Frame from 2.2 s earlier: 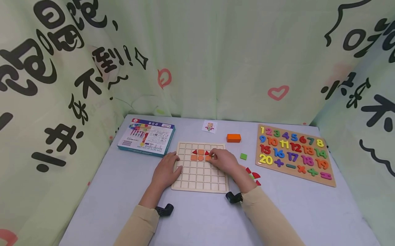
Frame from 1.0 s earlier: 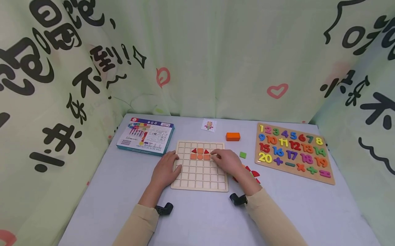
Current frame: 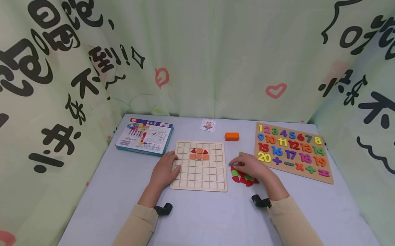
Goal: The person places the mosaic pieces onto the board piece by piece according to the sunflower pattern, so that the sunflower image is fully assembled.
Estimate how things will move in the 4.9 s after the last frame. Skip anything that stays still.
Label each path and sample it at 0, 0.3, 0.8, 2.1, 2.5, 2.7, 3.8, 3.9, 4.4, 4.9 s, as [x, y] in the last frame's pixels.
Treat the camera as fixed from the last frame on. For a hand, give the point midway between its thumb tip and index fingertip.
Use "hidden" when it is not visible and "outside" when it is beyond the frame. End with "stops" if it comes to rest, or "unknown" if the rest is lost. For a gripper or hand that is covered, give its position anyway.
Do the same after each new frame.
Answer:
red triangle tile: [233, 169] [232, 168] [233, 166] [227, 162] [212, 161] [206, 162] [193, 162] stops
right hand: [236, 166] [236, 167] [238, 164] [232, 161] [218, 161] [212, 161] [199, 162] [199, 162] [200, 161] [220, 158]

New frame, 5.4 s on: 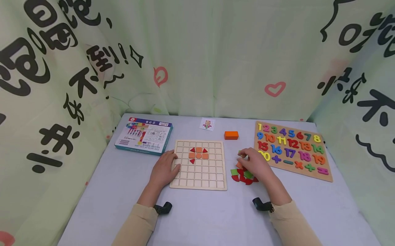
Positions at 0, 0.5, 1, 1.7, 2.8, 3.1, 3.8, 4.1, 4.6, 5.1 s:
orange square tile: [239, 165] [240, 165] [240, 163] [235, 159] [200, 162] stops
right hand: [242, 157] [244, 163] [244, 163] [239, 160] [206, 161] [204, 162] [205, 162] [209, 161] [235, 158] [253, 167]

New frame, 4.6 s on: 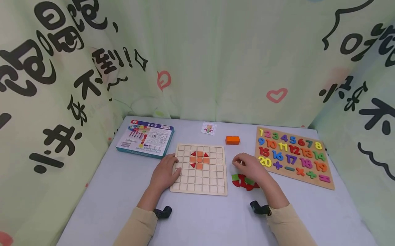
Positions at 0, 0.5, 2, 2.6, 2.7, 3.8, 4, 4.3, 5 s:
red triangle tile: [256, 186] [256, 186] [256, 184] [257, 183] [256, 181] [217, 167] [213, 167] [208, 166] [205, 166]
right hand: [236, 163] [254, 172] [258, 182] [259, 181] [259, 180] [221, 166] [216, 166] [212, 165] [210, 165]

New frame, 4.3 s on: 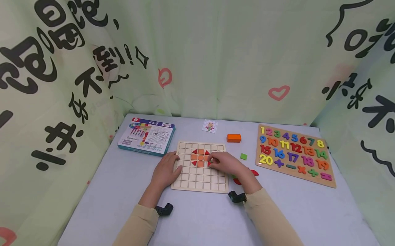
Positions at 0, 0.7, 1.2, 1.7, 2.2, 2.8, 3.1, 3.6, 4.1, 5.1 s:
green square tile: [243, 156] [243, 156] [243, 156] [243, 156] [243, 157] [244, 157] [243, 156] [244, 156] [241, 155] [213, 162]
right hand: [213, 163] [211, 163] [211, 163] [211, 162] [230, 158] [250, 157] [250, 157] [250, 157] [248, 155] [220, 163]

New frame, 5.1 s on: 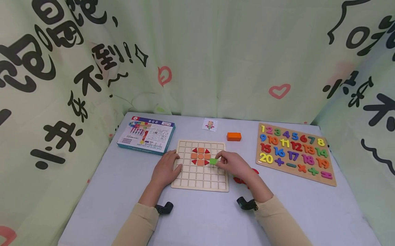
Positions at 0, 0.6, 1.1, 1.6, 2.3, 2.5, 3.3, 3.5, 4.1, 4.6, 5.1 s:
green square tile: [214, 161] [202, 168] stops
right hand: [220, 162] [208, 168] [207, 168] [207, 168] [214, 167] [222, 165] [252, 169] [255, 173] stops

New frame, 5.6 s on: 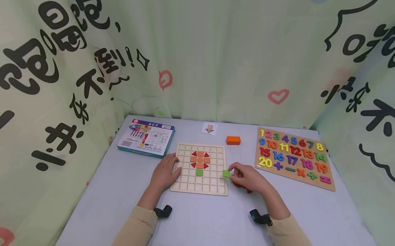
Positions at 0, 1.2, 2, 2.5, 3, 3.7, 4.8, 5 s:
green square tile: [226, 174] [200, 179] stops
right hand: [233, 174] [206, 179] [209, 177] [225, 171] [240, 170] [240, 174] [240, 172] [239, 171]

